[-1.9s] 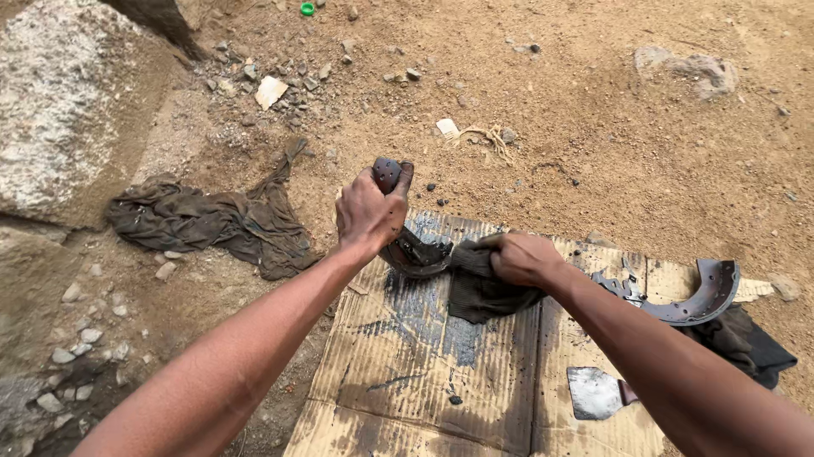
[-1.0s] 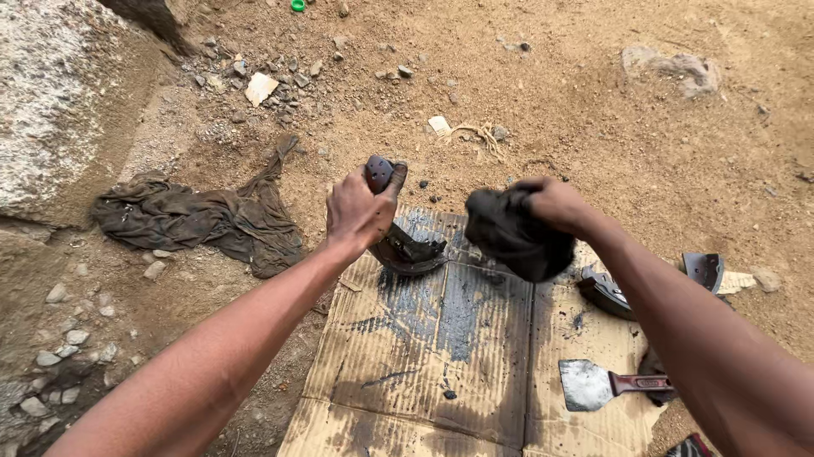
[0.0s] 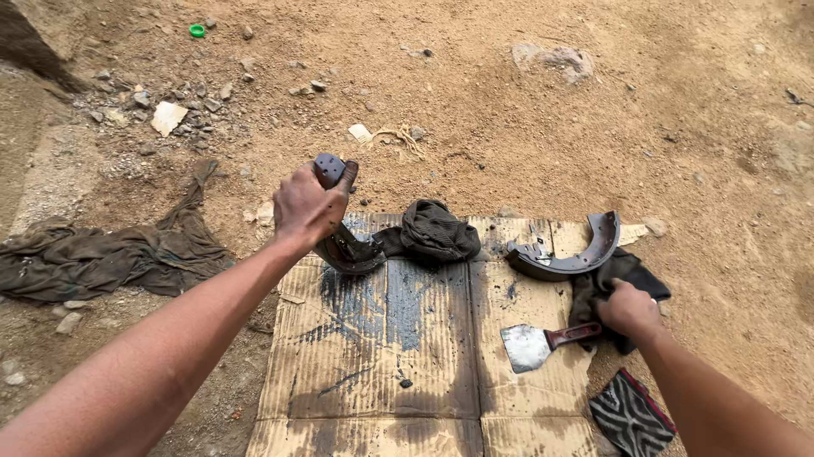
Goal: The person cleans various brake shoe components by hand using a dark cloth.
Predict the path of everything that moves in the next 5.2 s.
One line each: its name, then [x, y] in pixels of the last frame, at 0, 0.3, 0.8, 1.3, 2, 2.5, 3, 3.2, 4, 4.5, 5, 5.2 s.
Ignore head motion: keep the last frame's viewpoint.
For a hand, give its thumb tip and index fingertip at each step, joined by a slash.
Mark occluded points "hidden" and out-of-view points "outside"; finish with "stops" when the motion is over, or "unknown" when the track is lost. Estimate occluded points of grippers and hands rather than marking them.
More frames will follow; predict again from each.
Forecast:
curved brake shoe with lever: [340, 248] [339, 249] [338, 249] [332, 247] [335, 246] [325, 239] stops
black cloth: [613, 289] [607, 298] [517, 238] [410, 270] [398, 226] [371, 238] [347, 243] [355, 241] [349, 233] [390, 229] [377, 237] [369, 236]
scraper with red handle: [546, 341] [546, 341] [493, 312] [513, 319] stops
left hand: [350, 170]/[330, 192] [337, 176]/[326, 185] [344, 170]/[326, 186] [335, 165]/[317, 192] [336, 162]/[319, 182] [329, 160]/[317, 187] [327, 153]/[312, 188] [332, 153]/[318, 190] [326, 152]/[309, 186] [321, 149]/[307, 186] [322, 157]/[306, 192] [328, 156]/[308, 189]
right hand: [589, 304]/[616, 282] [615, 269]/[618, 289] [506, 177]/[499, 205] [408, 261]/[397, 244] [395, 196]/[389, 189] [380, 267]/[376, 242] [352, 272]/[346, 255] [370, 267]/[356, 251] [344, 250]/[339, 233] [407, 257]/[385, 247] [393, 267]/[369, 251] [377, 267]/[363, 251]

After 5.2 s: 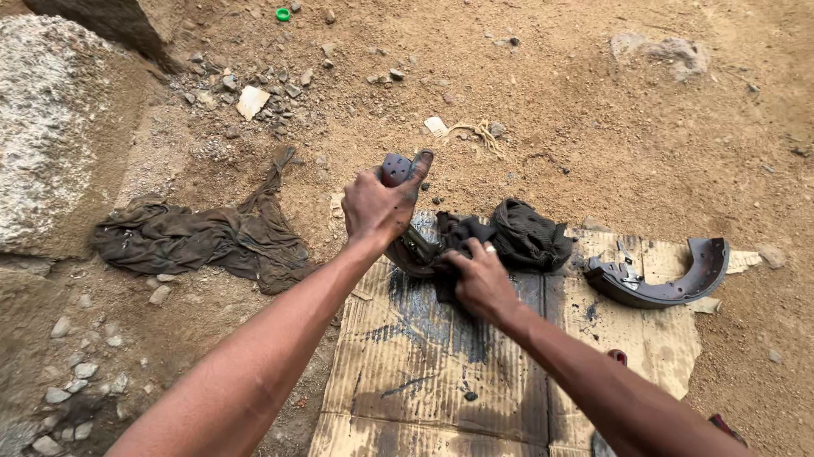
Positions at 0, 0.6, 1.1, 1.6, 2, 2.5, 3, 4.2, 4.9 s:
curved brake shoe with lever: [407, 249] [407, 252] [380, 246] [397, 237] [403, 246] [410, 252] [444, 272] [429, 264] [427, 271]
black cloth: [455, 251] [455, 247] [417, 257] [423, 253] [441, 262] [444, 261] [495, 211] [439, 196] [435, 201]
left hand: [425, 165]/[396, 196] [408, 168]/[388, 204] [387, 162]/[365, 203] [417, 157]/[389, 195] [426, 151]/[396, 190] [442, 165]/[406, 199] [502, 258]/[454, 149] [383, 167]/[375, 141] [379, 108]/[374, 120]
right hand: [454, 279]/[441, 261] [474, 269]/[455, 252] [419, 288]/[407, 269] [416, 272]/[414, 246] [456, 281]/[436, 273] [471, 280]/[444, 264] [505, 158]/[481, 191] [446, 216]/[442, 202] [443, 232]/[435, 220]

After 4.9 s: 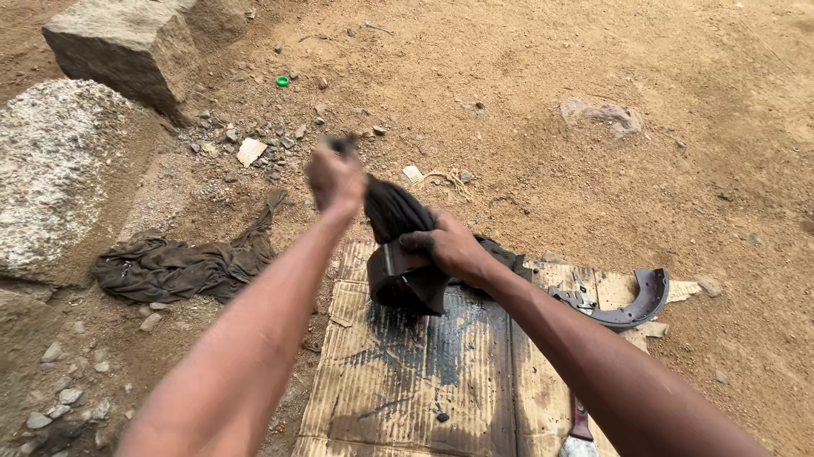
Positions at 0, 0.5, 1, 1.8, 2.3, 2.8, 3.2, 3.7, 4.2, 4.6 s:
curved brake shoe with lever: [389, 274] [383, 269] [386, 268] [397, 261] [402, 264] [411, 271] [408, 284] [384, 311] [372, 323] [373, 313]
dark olive cloth: [504, 260] [504, 260] [504, 260] [504, 260] [504, 260] [504, 260] [504, 260] [504, 260] [504, 260] [506, 226]
black cloth: [397, 216] [447, 231] [414, 261] [477, 185] [436, 211] [453, 231] [500, 244] [470, 276] [433, 297] [511, 293]
left hand: [351, 139]/[347, 150] [396, 192]/[383, 193] [413, 179]/[391, 195] [415, 173]/[396, 205] [432, 181]/[408, 199] [417, 217]/[411, 242] [414, 254]/[408, 272] [390, 299]/[393, 318] [386, 286]/[384, 309] [377, 284]/[375, 303]
right hand: [402, 239]/[396, 230] [459, 204]/[448, 200] [404, 234]/[406, 205] [506, 165]/[513, 157] [430, 200]/[434, 201] [459, 203]/[464, 211] [521, 205]/[520, 216] [479, 282]/[466, 257] [434, 314]/[420, 287] [516, 279]/[512, 277]

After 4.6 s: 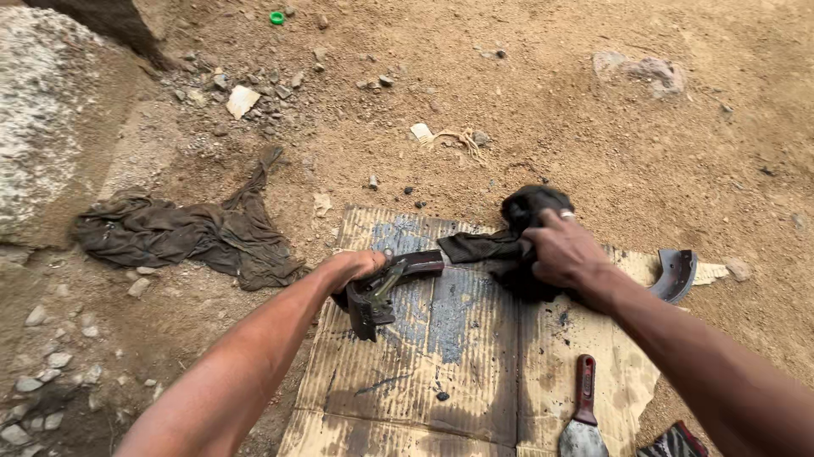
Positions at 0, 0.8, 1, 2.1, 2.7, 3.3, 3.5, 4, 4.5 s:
curved brake shoe with lever: [379, 284] [378, 287] [371, 293] [370, 310] [375, 312] [375, 321] [373, 324] [370, 315] [392, 275]
black cloth: [525, 272] [498, 258] [448, 268] [467, 257] [467, 264] [490, 289] [489, 290] [488, 276] [494, 290]
left hand: [384, 254]/[381, 274] [381, 257]/[379, 266] [380, 258]/[378, 266] [378, 260]/[378, 282] [390, 258]/[383, 277] [411, 270]/[379, 291] [410, 274]/[376, 294] [410, 264]/[373, 282] [394, 275]/[373, 279]
right hand: [532, 257]/[528, 254] [485, 246]/[475, 242] [442, 274]/[426, 239] [419, 284]/[399, 262] [421, 292]/[410, 264] [422, 316]/[443, 309] [428, 313]/[442, 310] [426, 287]/[437, 280] [419, 334]/[458, 320]

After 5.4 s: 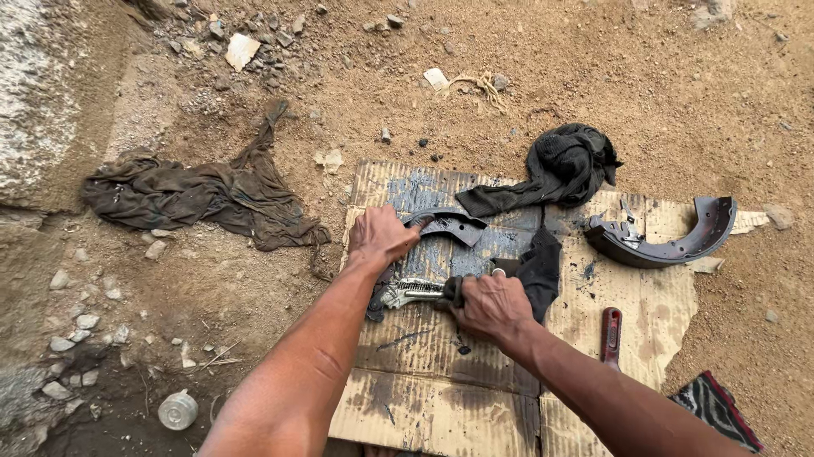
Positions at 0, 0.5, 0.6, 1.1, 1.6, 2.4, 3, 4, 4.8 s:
black cloth: [532, 275] [532, 274] [535, 273] [536, 270] [538, 270] [472, 222] [505, 254] [498, 255] [469, 244]
left hand: [426, 225]/[393, 237] [431, 219]/[393, 233] [425, 220]/[393, 219] [442, 247]/[413, 205] [416, 264]/[417, 211] [396, 286]/[403, 282] [401, 282]/[403, 280] [394, 269]/[397, 278] [393, 266]/[396, 277]
right hand: [445, 300]/[483, 307] [438, 293]/[478, 303] [438, 292]/[480, 302] [453, 287]/[477, 285] [458, 282]/[478, 280] [453, 226]/[458, 202] [441, 246]/[440, 226] [475, 239]/[474, 241] [481, 240]/[472, 221]

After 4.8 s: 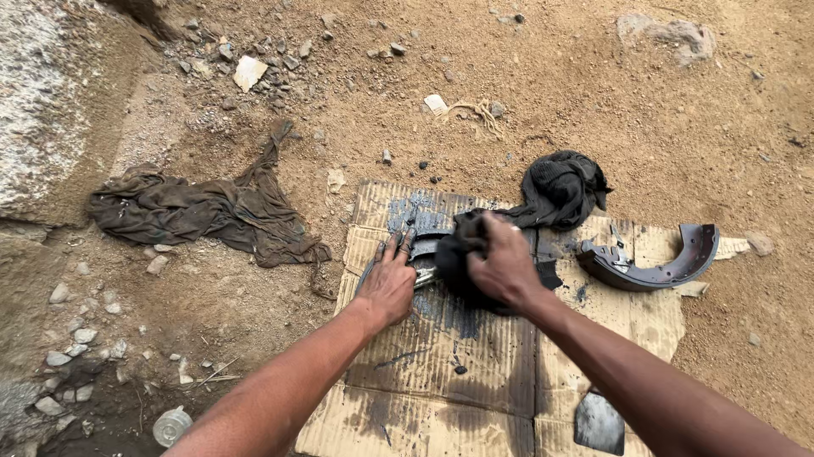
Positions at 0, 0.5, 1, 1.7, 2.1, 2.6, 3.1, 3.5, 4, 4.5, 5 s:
black cloth: [466, 261] [514, 274] [515, 276] [518, 271] [514, 268] [518, 273] [510, 269] [497, 267] [512, 269] [485, 278] [488, 277]
right hand: [477, 257]/[467, 239] [430, 280]/[427, 247] [463, 262]/[465, 252] [443, 275]/[423, 247] [438, 273]/[421, 249] [459, 265]/[460, 244] [440, 280]/[420, 247] [475, 264]/[472, 255] [440, 275]/[417, 247] [486, 274]/[493, 281] [510, 273]/[499, 254]

